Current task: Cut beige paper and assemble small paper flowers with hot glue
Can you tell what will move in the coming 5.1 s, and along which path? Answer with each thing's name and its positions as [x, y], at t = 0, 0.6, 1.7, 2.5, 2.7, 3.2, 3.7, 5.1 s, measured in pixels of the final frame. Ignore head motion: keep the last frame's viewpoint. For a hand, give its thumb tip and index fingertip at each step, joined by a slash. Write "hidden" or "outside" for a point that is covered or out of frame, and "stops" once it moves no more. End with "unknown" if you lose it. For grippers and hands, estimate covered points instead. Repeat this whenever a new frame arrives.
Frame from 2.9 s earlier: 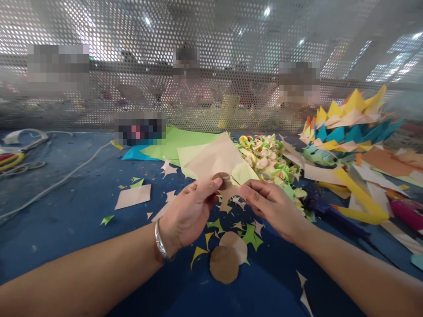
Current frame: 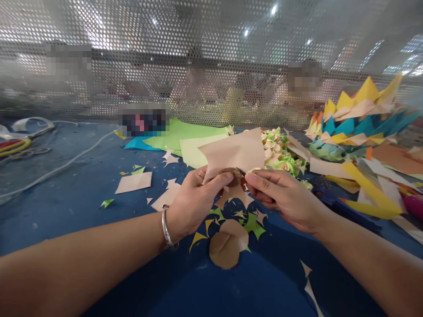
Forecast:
beige paper sheet: [233, 154] [234, 155] [240, 164] [235, 159] [239, 161] [236, 157] [231, 153] [243, 164]
small brown cardboard disc: [230, 176] [230, 177] [226, 181] [225, 178] [228, 181] [229, 176] [223, 171] [232, 182]
left hand: [236, 175]/[237, 180] [235, 176]/[236, 183] [230, 185]/[236, 190] [228, 180]/[235, 188] [232, 183]/[237, 192] [237, 177]/[238, 185] [230, 169]/[232, 177] [241, 187]/[244, 198]
right hand: [247, 174]/[259, 196] [246, 175]/[257, 197] [242, 185]/[252, 201] [242, 183]/[253, 194] [237, 190]/[242, 190] [243, 178]/[241, 185] [244, 175]/[246, 195] [245, 182]/[258, 202]

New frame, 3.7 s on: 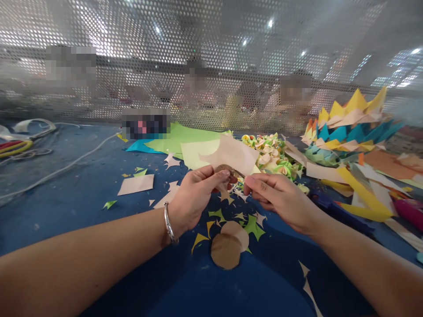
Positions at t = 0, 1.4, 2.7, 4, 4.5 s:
beige paper sheet: [233, 157] [244, 167] [247, 183] hidden [231, 169]
small brown cardboard disc: [225, 173] [234, 184] [236, 195] [233, 195] [241, 179]
small thread snips: [244, 177] [246, 181] [246, 191] [254, 187] [264, 172]
left hand: [232, 172]/[234, 179] [243, 189]/[245, 199] [240, 205]/[236, 213] [247, 209]/[237, 205] [249, 186]/[248, 185]
right hand: [245, 178]/[247, 197] [246, 184]/[258, 204] [248, 197]/[244, 204] [241, 199]/[249, 202] [247, 181]/[254, 187]

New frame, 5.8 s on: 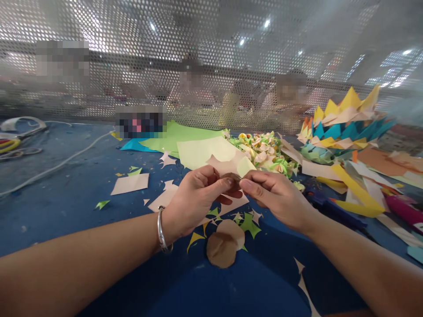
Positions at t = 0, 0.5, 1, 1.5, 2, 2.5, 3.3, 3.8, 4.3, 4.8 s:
beige paper sheet: [225, 166] [225, 165] [224, 166] [224, 166] [225, 166] [229, 167] [231, 166] [234, 167] [241, 166] [245, 167]
left hand: [238, 180]/[233, 185] [238, 180]/[231, 184] [238, 180]/[231, 185] [238, 181]/[235, 187] [239, 182]/[235, 185] [236, 183]/[223, 188] [236, 184]/[225, 189] [235, 184]/[230, 188] [234, 183]/[235, 192] [235, 184]/[237, 193]
right hand: [239, 183]/[250, 199] [242, 182]/[255, 199] [244, 182]/[256, 200] [244, 181]/[256, 200] [244, 183]/[257, 201] [241, 183]/[260, 201] [241, 182]/[259, 201] [241, 182]/[256, 201] [242, 182]/[251, 200] [242, 181]/[241, 196]

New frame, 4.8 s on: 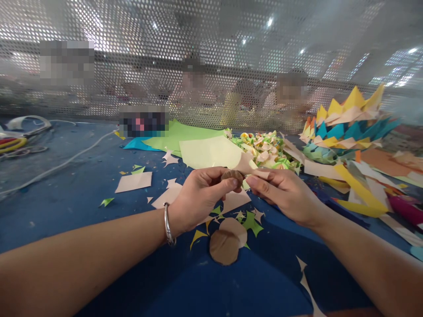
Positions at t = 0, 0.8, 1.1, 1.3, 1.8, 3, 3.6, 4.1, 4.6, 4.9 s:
beige paper sheet: [248, 166] [250, 175] [251, 174] [251, 173] [250, 171] [235, 176] [228, 179] stops
small brown cardboard disc: [232, 178] [231, 179] [232, 179] [231, 179] [232, 180] [232, 185] [221, 190] [221, 199] hidden hidden
small thread snips: [246, 176] [247, 178] [247, 178] [246, 179] [247, 179] [244, 184] [248, 183] [249, 192] [247, 194] [250, 195]
left hand: [238, 182]/[240, 191] [237, 184]/[236, 196] [238, 184]/[236, 196] [238, 183]/[236, 194] [238, 184]/[237, 196] [240, 195]/[245, 203] [226, 199]/[232, 192] [224, 207]/[218, 197] unknown
right hand: [246, 180]/[243, 195] [247, 182]/[261, 199] [246, 185]/[254, 200] [246, 183]/[263, 201] [247, 182]/[270, 198] [245, 187]/[270, 199] [240, 188]/[260, 197] [244, 197]/[252, 197] [247, 201]/[255, 196] [248, 199]/[257, 198]

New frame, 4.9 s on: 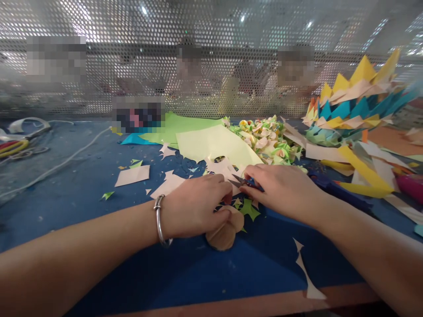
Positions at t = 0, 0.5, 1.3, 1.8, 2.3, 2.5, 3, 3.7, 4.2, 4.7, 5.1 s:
small thread snips: [246, 182] [244, 182] [257, 196] stops
beige paper circle: [231, 219] [233, 208] [229, 176] [232, 177] [230, 179] [230, 179] [232, 173] [229, 182] [233, 180] [223, 166] [228, 166]
left hand: [229, 211]/[228, 207] [225, 204]/[226, 202] [231, 173]/[230, 178] [240, 182]/[241, 188] [240, 189]/[238, 190] [239, 186]/[236, 193] [237, 175]/[233, 189] [226, 189]/[220, 195] [239, 184]/[237, 175] [232, 168]/[223, 175] [232, 171]/[230, 175]
right hand: [244, 186]/[254, 184] [247, 176]/[244, 178] [239, 182]/[236, 184] [240, 178]/[245, 182] [241, 177]/[246, 183] [241, 177]/[245, 183] [239, 176]/[244, 184] [239, 185]/[243, 193] [243, 185]/[248, 192] [248, 173]/[248, 176] [235, 183]/[229, 179]

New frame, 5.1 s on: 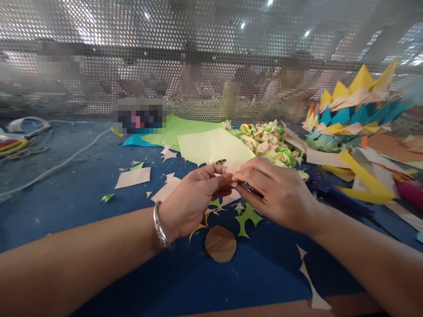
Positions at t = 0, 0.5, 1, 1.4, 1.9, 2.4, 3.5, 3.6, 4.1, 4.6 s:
beige paper circle: [232, 170] [231, 173] [236, 173] [235, 175] [234, 178] [234, 175] [209, 182] stops
left hand: [236, 175]/[234, 179] [236, 172]/[235, 176] [244, 181]/[244, 177] [243, 182]/[242, 178] [242, 186]/[236, 179] [245, 179]/[240, 178] [214, 187]/[212, 183] [211, 187]/[209, 183] [212, 186]/[209, 183] [211, 192]/[212, 189]
right hand: [239, 187]/[232, 184] [239, 182]/[238, 186] [240, 176]/[245, 181] [239, 177]/[244, 179] [237, 179]/[243, 182] [240, 176]/[244, 178] [233, 191]/[242, 194] [234, 194]/[241, 198] stops

